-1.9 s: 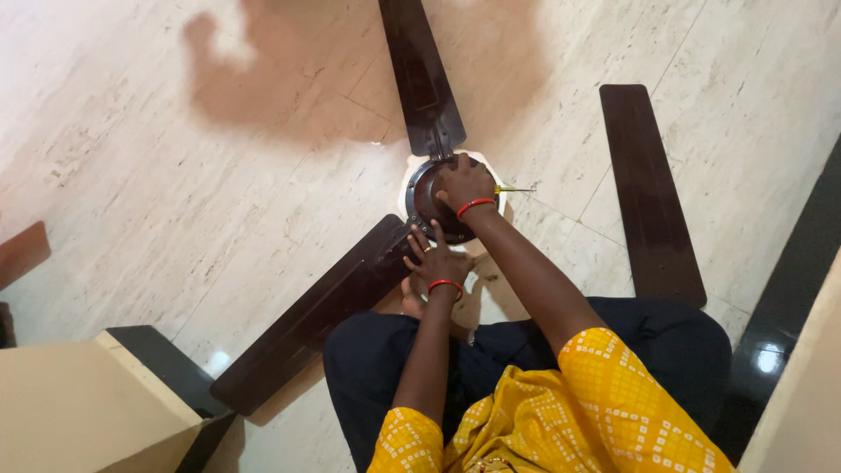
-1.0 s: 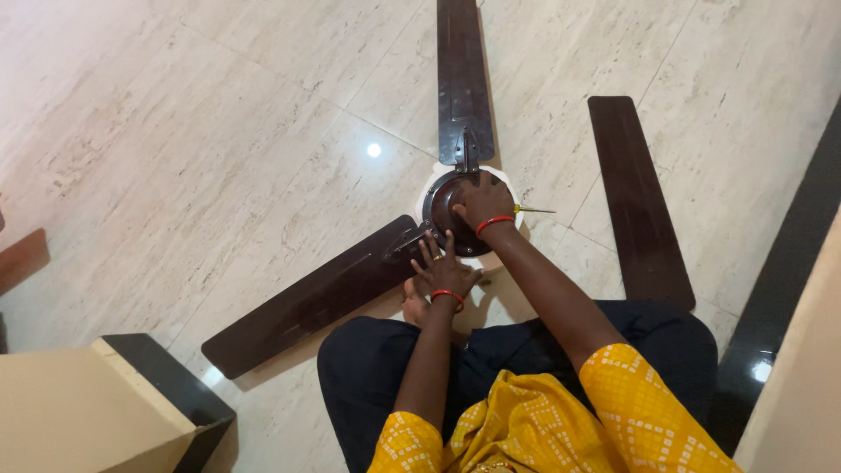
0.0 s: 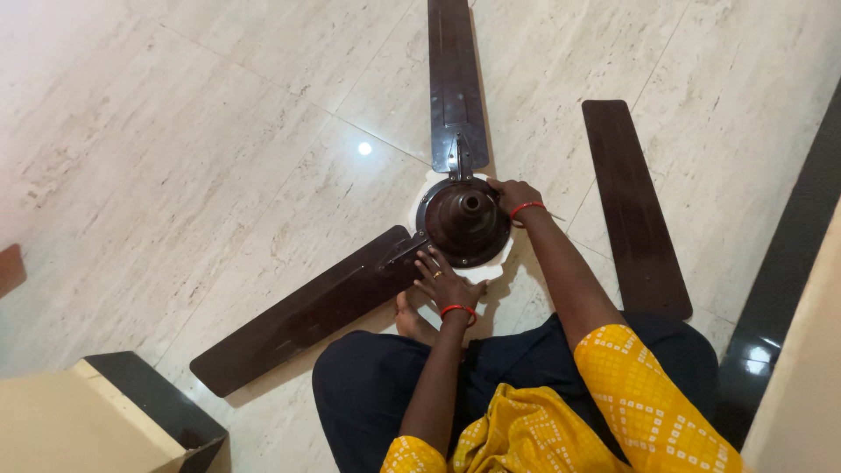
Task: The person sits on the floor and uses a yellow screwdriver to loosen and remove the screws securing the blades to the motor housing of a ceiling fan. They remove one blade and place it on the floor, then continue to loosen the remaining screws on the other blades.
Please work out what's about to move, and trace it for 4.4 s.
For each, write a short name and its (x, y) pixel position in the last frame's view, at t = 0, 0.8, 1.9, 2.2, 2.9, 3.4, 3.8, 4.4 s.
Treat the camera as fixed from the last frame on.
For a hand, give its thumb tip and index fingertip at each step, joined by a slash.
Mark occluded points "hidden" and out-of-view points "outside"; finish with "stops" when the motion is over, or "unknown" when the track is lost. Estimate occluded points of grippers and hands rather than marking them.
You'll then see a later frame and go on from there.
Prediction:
brown ceiling fan with two blades: (465, 219) (463, 224) (457, 231) (454, 233) (456, 219) stops
white foam base: (489, 272) (478, 276) (455, 281) (452, 284) (454, 267) stops
yellow screwdriver: (549, 214) (552, 224) hidden hidden hidden (525, 293) (529, 302) (560, 303)
left hand: (489, 283)/(427, 249) (481, 285)/(423, 244) (437, 298)/(397, 251) (436, 294)/(395, 253) (439, 277)/(400, 241) (467, 296)/(440, 271) (471, 288)/(459, 277) (446, 272)/(413, 258)
right hand: (497, 196)/(487, 182) (500, 187)/(500, 184) (499, 273)/(517, 231) (493, 272)/(514, 233) (481, 303)/(477, 284) (482, 290)/(479, 287) (483, 290)/(481, 285) (514, 268)/(509, 256)

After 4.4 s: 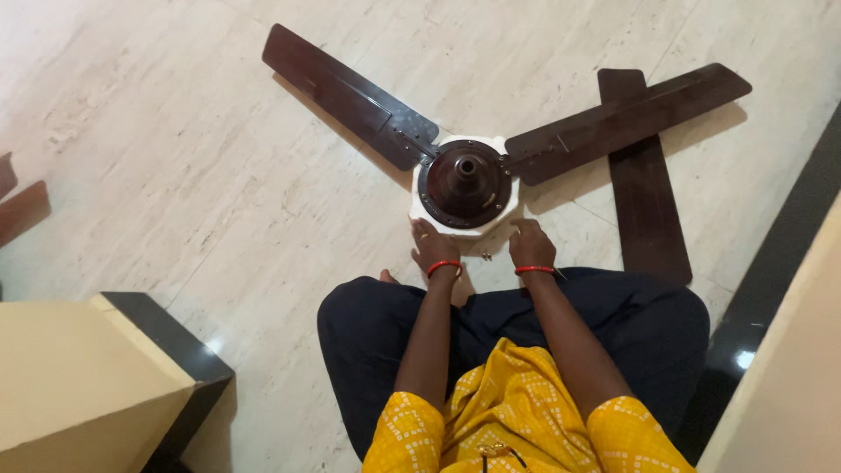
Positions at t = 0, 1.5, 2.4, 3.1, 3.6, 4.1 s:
brown ceiling fan with two blades: (464, 183) (462, 179) (477, 196) (477, 196) (476, 177) (468, 174)
white foam base: (456, 231) (445, 229) (410, 193) stops
yellow screwdriver: (557, 271) (543, 262) (557, 240) (579, 211) (538, 190) (523, 197)
left hand: (449, 235)/(417, 220) (416, 224)/(393, 213) (526, 298)/(504, 305) (523, 284)/(517, 280) (471, 220)/(453, 174) (470, 219)/(462, 176)
right hand: (515, 234)/(511, 223) (504, 235)/(500, 197) (549, 231)/(540, 210) (576, 214)/(586, 195) (540, 190)/(546, 182) (522, 199)/(530, 190)

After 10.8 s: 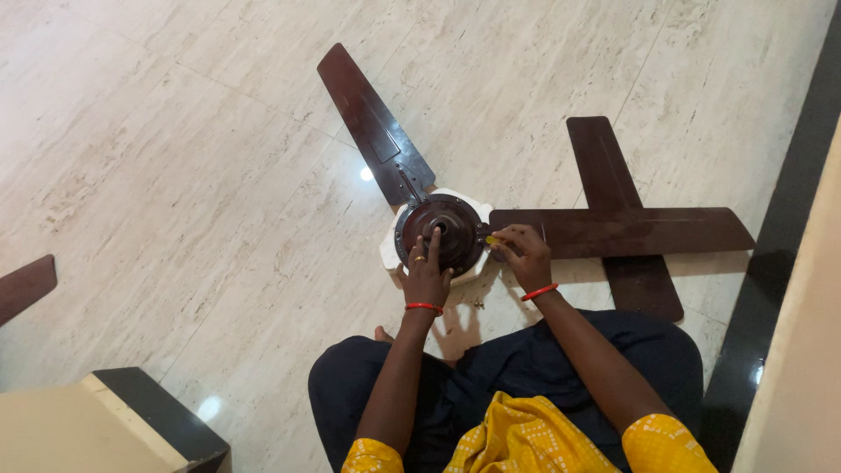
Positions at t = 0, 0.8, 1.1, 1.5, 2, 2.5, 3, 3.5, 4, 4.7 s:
right hand: (496, 245)/(497, 233) (497, 243)/(497, 231) (508, 234)/(504, 221) (503, 241)/(503, 230) (506, 239)/(505, 227) (511, 236)/(510, 224) (510, 237)/(509, 223) (502, 243)/(507, 236) (506, 242)/(503, 225) (500, 248)/(498, 236)

